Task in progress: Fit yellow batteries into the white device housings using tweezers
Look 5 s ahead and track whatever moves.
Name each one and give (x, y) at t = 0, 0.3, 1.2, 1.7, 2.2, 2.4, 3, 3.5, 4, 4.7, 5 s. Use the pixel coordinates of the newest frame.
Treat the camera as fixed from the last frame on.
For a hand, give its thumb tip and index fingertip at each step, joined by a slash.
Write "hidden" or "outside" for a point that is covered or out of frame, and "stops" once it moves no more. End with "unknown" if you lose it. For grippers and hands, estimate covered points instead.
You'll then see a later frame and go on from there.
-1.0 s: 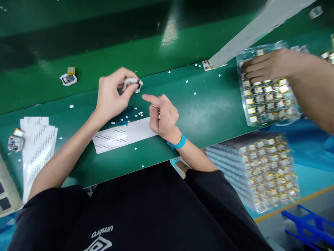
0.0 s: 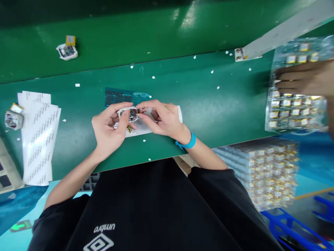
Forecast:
metal tweezers: (148, 111) (150, 109) (152, 117) (150, 114) (149, 111) (149, 109) (150, 114) (148, 116) (145, 109) (145, 121) (139, 121)
left hand: (135, 110)/(135, 106) (139, 114)/(139, 112) (137, 116)/(139, 113) (136, 116)/(138, 112) (137, 116)/(140, 113) (136, 115)/(138, 112) (136, 115)/(139, 112) (134, 114)/(138, 110) (136, 115)/(137, 112) (137, 115)/(131, 112) (139, 117)/(132, 118)
right hand: (139, 115)/(139, 109) (142, 110)/(139, 109) (151, 112)/(138, 110) (145, 112)/(139, 109) (146, 110)/(141, 107) (143, 111)/(140, 105) (147, 112)/(138, 108) (147, 112)/(138, 109) (148, 109)/(141, 106) (151, 111)/(138, 109) (148, 115)/(133, 109)

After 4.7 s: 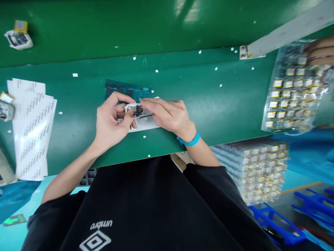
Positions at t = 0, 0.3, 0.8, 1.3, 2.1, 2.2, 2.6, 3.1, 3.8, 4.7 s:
white device housing with yellow battery: (134, 110) (134, 110) (134, 117) (125, 126) (131, 121) (134, 121) (137, 122) (136, 121) (120, 100) (78, 76)
metal tweezers: (146, 116) (140, 116) (153, 104) (151, 103) (164, 94) (161, 98) (162, 96) (161, 96) (153, 91) (168, 101)
left hand: (138, 109)/(132, 106) (141, 112)/(133, 112) (140, 120)/(138, 115) (126, 124)/(133, 122) (135, 125)/(137, 114) (140, 128)/(142, 113) (142, 129)/(146, 112) (142, 128)/(145, 113) (120, 101)/(124, 97) (78, 73)/(80, 74)
right hand: (153, 106)/(140, 103) (149, 110)/(134, 103) (141, 111)/(142, 114) (143, 99)/(144, 116) (156, 94)/(149, 103) (153, 97)/(148, 107) (152, 97)/(148, 107) (150, 98)/(147, 107) (143, 91)/(136, 97) (160, 99)/(154, 87)

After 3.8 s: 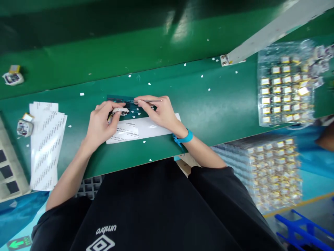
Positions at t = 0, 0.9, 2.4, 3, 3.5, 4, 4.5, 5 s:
white device housing with yellow battery: (120, 111) (86, 94) (115, 103) (59, 75) stops
metal tweezers: (148, 101) (157, 108) (144, 126) (152, 111) (129, 98) (128, 76) (174, 64) (168, 64)
blue film sheet with black strips: (128, 105) (128, 105) (128, 105) (128, 105) (128, 105) (117, 88) (114, 39) (91, 19)
left hand: (120, 111)/(124, 108) (85, 93)/(87, 93) (116, 104)/(108, 100) (64, 96)/(41, 80) (139, 160)/(142, 145) (118, 99)/(116, 86) (109, 51)/(100, 39) (109, 56)/(100, 49)
right hand: (139, 102)/(134, 107) (152, 107)/(143, 99) (135, 123)/(123, 117) (144, 108)/(136, 102) (127, 114)/(125, 106) (125, 90)/(126, 83) (160, 66)/(161, 62) (158, 67)/(160, 64)

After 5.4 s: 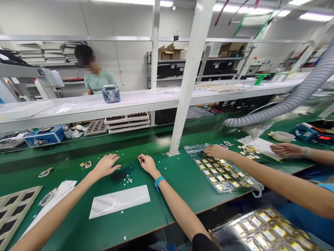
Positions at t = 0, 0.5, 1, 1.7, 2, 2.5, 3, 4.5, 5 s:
metal tweezers: (141, 160) (144, 160) (147, 162) (67, 225) (72, 223) (74, 218) (74, 217) (73, 207) hidden
plastic-wrapped pack of blue sheets: (111, 93) (112, 89) (97, 213) (70, 243) (76, 235) (77, 234) (72, 233) (72, 230) (73, 236)
left hand: (122, 165)/(121, 162) (115, 92)/(111, 84) (38, 248)/(34, 243) (49, 213)/(62, 213) (54, 210)/(68, 209) (57, 210)/(70, 206) (55, 210)/(69, 208) (76, 232)/(77, 235) (75, 238)/(81, 227)
right hand: (136, 162)/(138, 160) (139, 163)/(140, 161) (142, 159)/(146, 159) (71, 224)/(62, 229) (77, 226)/(64, 227) (79, 219)/(65, 223) (77, 221)/(69, 221) (58, 215)/(72, 216) (59, 222)/(70, 224)

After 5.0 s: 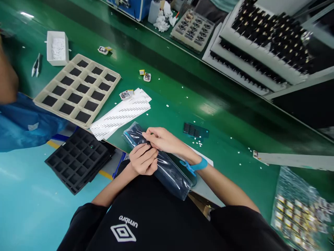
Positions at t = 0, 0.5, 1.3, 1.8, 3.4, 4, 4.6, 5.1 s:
metal tweezers: hidden hidden hidden hidden hidden hidden (166, 200) (169, 176)
plastic-wrapped pack of blue sheets: (161, 162) (156, 160) (154, 162) (157, 166) (150, 250) (153, 225) (159, 214) (162, 192)
left hand: (155, 158)/(162, 155) (157, 158)/(156, 163) (155, 158)/(154, 163) (134, 143)/(139, 141) (120, 196)/(76, 214) (117, 211)/(91, 204) (121, 167)/(102, 189) (138, 158)/(132, 159)
right hand: (141, 133)/(150, 141) (139, 130)/(148, 141) (135, 129)/(145, 139) (145, 136)/(145, 136) unknown

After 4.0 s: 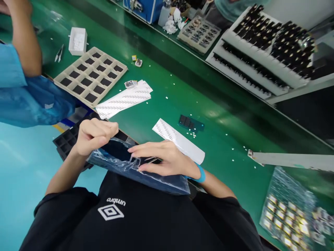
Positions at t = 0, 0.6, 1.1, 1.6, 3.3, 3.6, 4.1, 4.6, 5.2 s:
metal tweezers: hidden (153, 164) (158, 148) (159, 123) hidden (160, 134) (158, 126) (167, 125) (161, 129)
plastic-wrapped pack of blue sheets: (137, 167) (144, 170) (149, 156) (150, 138) (152, 142) (152, 139) stops
left hand: (111, 141)/(93, 146) (119, 126)/(102, 146) (133, 124)/(128, 127) (148, 129)/(147, 130) (148, 127)/(149, 131) (150, 127)/(150, 131) (151, 130)/(153, 134) (152, 128)/(150, 132) (151, 127)/(146, 132)
right hand: (140, 170)/(136, 160) (141, 164)/(160, 164) (148, 148)/(163, 154) (150, 119)/(149, 128) (156, 136)/(157, 142) (157, 132)/(157, 138) (153, 124)/(154, 130) (159, 124)/(156, 125) (151, 133)/(154, 132)

